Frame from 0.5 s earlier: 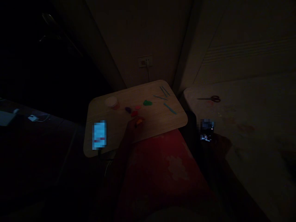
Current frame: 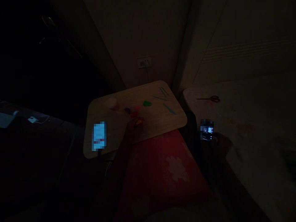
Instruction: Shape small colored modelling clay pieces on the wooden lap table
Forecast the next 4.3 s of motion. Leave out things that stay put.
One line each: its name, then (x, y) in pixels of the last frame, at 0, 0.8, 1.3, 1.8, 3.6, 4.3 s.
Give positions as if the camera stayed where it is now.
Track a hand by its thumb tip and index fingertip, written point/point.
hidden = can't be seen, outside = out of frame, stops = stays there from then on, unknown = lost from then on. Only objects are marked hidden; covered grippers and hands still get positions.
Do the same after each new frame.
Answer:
left hand: (142, 123)/(143, 121) (139, 120)/(143, 120) (140, 120)/(142, 120) (140, 121)/(141, 119) (145, 126)/(140, 118) (135, 119)/(138, 123)

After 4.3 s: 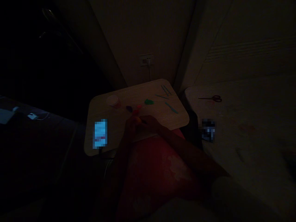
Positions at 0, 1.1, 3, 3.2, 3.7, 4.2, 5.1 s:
left hand: (136, 117)/(139, 121) (138, 117)/(139, 114) (142, 121)/(142, 121) (141, 120)/(142, 118) (144, 123)/(139, 121) (144, 121)/(143, 122) (145, 125)/(143, 118)
right hand: (134, 123)/(138, 125) (137, 118)/(142, 126) (139, 122)/(141, 126) (140, 115)/(140, 123) (141, 118)/(142, 124) unknown

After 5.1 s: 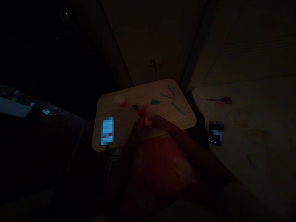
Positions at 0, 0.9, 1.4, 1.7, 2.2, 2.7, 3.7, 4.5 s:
orange clay piece: (148, 121) (148, 118) (148, 123) (146, 122) (148, 119) (149, 110) hidden (151, 110)
green clay piece: (155, 102) (155, 102) (155, 102) (155, 102) (155, 102) (155, 102) (150, 112) (149, 116)
left hand: (151, 124)/(149, 117) (151, 127)/(149, 116) (152, 124)/(150, 120) (149, 123)/(148, 121) (151, 127)/(148, 115) (143, 119)/(138, 115) (145, 114)/(146, 113) (147, 118)/(149, 121)
right hand: (147, 118)/(149, 125) (143, 121)/(148, 126) (146, 120)/(151, 128) (145, 122)/(148, 128) (143, 122)/(149, 126) (147, 111)/(152, 115) (150, 111)/(151, 116) (150, 118)/(156, 126)

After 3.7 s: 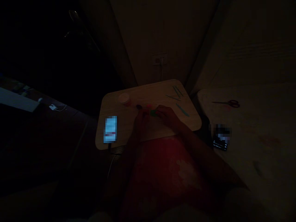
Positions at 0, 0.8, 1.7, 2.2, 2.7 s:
green clay piece: (154, 113) (153, 117) (151, 122) (119, 96) hidden
left hand: (148, 115)/(149, 114) (151, 118)/(152, 122) (154, 122)/(151, 123) (117, 97)/(118, 93) unknown
right hand: (154, 112)/(155, 117) (154, 119)/(159, 127) (153, 121)/(156, 123) (154, 118)/(152, 119) (152, 122)/(152, 124)

